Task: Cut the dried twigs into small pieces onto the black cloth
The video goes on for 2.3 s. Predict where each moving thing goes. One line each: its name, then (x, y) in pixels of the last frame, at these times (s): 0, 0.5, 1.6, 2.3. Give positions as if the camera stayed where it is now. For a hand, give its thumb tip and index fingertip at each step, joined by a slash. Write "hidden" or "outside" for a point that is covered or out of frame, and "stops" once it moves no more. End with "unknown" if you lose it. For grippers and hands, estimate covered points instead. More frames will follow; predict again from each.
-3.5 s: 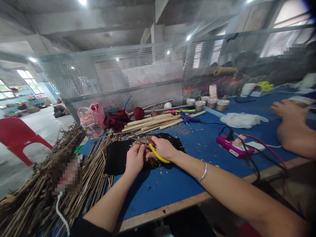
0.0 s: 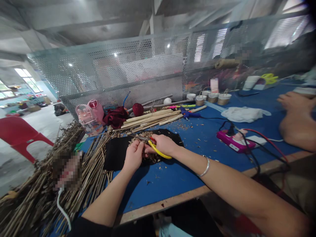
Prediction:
left hand: (145, 141)/(146, 147) (145, 141)/(146, 149) (144, 140)/(143, 139) (146, 142)/(145, 143)

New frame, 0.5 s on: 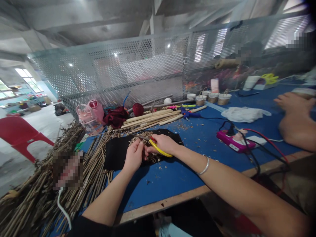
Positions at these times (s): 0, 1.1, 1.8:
left hand: (145, 141)/(146, 149) (144, 140)/(143, 139) (146, 142)/(144, 143)

